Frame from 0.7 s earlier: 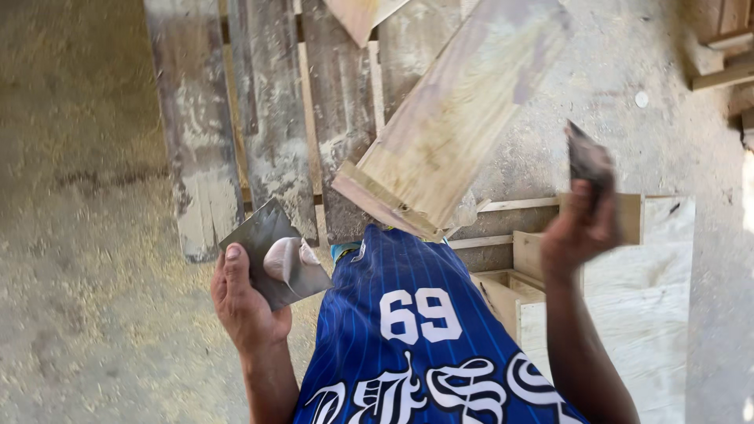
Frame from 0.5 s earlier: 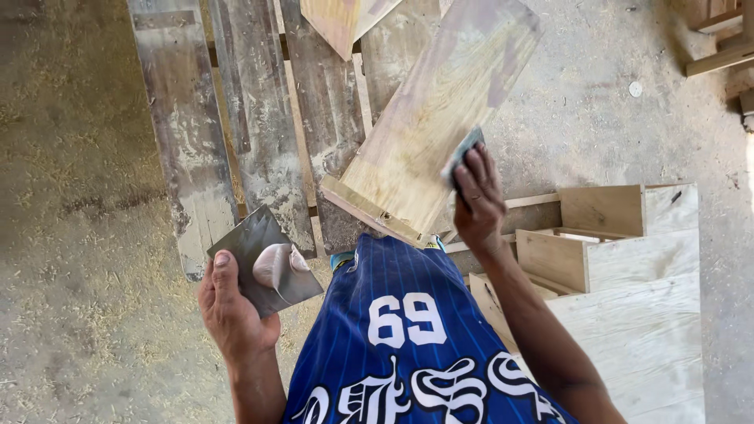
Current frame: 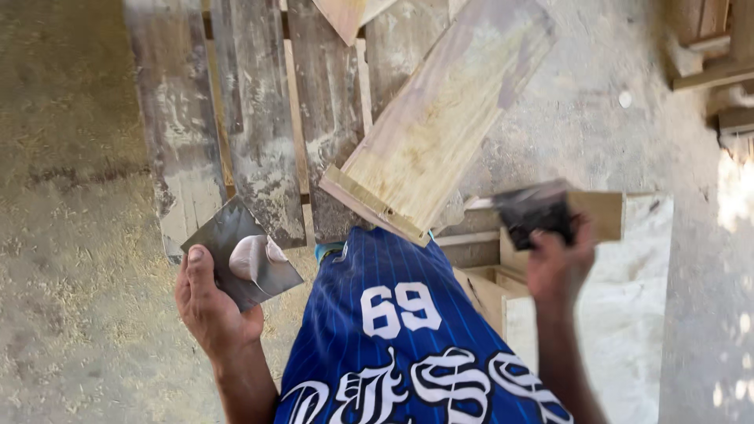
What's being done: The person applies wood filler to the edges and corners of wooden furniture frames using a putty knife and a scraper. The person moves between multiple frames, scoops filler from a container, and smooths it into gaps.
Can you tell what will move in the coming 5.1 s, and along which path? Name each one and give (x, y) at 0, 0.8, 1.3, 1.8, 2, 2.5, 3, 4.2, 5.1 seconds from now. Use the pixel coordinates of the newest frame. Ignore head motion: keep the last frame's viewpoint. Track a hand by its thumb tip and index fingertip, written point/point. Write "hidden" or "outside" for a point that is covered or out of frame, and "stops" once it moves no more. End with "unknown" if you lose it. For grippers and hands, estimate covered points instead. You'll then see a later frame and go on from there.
square metal plate with filler: (242, 254) (241, 289) (235, 291) (274, 276) (301, 263) (360, 248) (276, 224) (294, 181) (320, 130)
black-handled putty scraper: (535, 213) (441, 246) (445, 234) (577, 217) (590, 249) (411, 232) (429, 212) (433, 187) (411, 218)
left hand: (190, 252)/(211, 245) (189, 291)/(215, 276) (185, 297)/(213, 282) (229, 270)/(256, 256) (257, 253)/(280, 237) (323, 222)/(344, 203) (229, 232)/(256, 217) (244, 191)/(274, 182) (274, 134)/(294, 113)
right hand: (535, 238)/(560, 207) (399, 223)/(393, 216) (414, 208)/(423, 208) (545, 173)/(567, 188) (626, 215)/(584, 235) (424, 284)/(393, 257) (439, 232)/(418, 222) (446, 198)/(433, 179) (418, 227)/(410, 205)

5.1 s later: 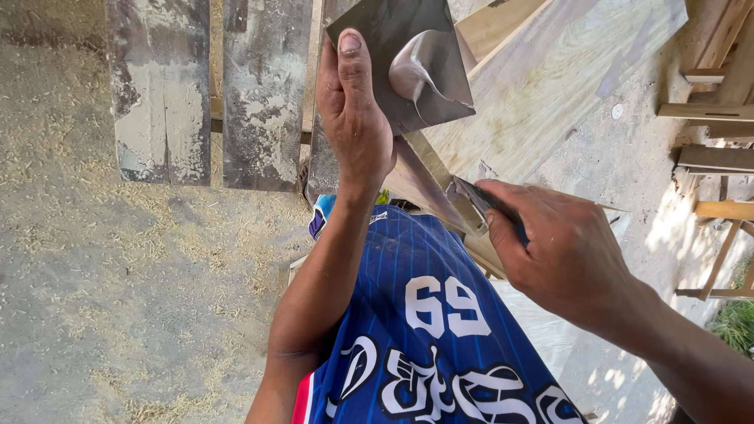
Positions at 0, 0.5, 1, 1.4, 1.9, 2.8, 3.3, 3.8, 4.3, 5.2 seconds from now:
square metal plate with filler: (403, 64) (407, 64) (395, 57) (374, 50) (358, 62) (378, 56) (392, 54) (399, 50) (404, 53) (254, 132)
black-handled putty scraper: (487, 205) (459, 227) (558, 204) (551, 155) (526, 166) (504, 191) (497, 195) (479, 210) (462, 213) (610, 190)
left hand: (345, 51)/(369, 27) (354, 39)/(379, 67) (337, 47)/(367, 44) (313, 47)/(337, 38) (302, 54)/(324, 41) (313, 47)/(340, 32) (330, 43)/(359, 40) (342, 38)/(372, 31) (348, 38)/(377, 44) (190, 153)/(202, 119)
right hand: (495, 218)/(488, 189) (434, 269)/(446, 215) (563, 204)/(563, 175) (552, 155)/(544, 137) (531, 167)/(518, 151) (513, 201)/(497, 174) (500, 199)/(494, 180) (492, 223)/(488, 192) (467, 238)/(470, 203) (617, 218)/(614, 183)

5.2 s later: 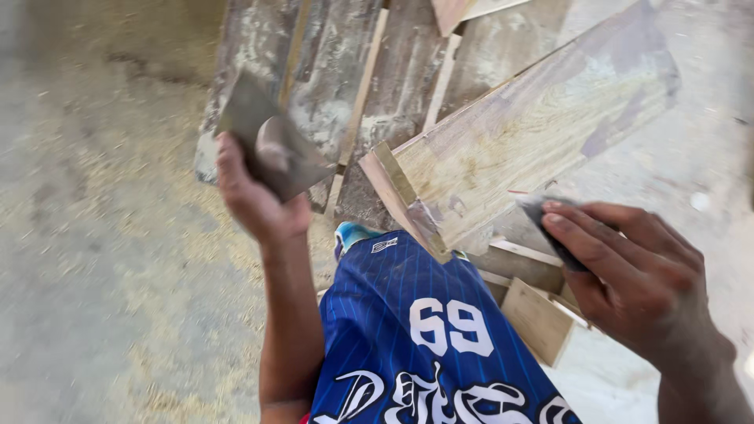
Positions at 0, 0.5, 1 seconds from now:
square metal plate with filler: (271, 139) (369, 372) (473, 320)
black-handled putty scraper: (551, 226) (670, 219) (561, 334)
left hand: (219, 143)/(236, 123) (329, 386)/(335, 359) (432, 340)/(444, 313)
right hand: (562, 257)/(550, 217) (679, 214)/(698, 193) (569, 340)/(576, 338)

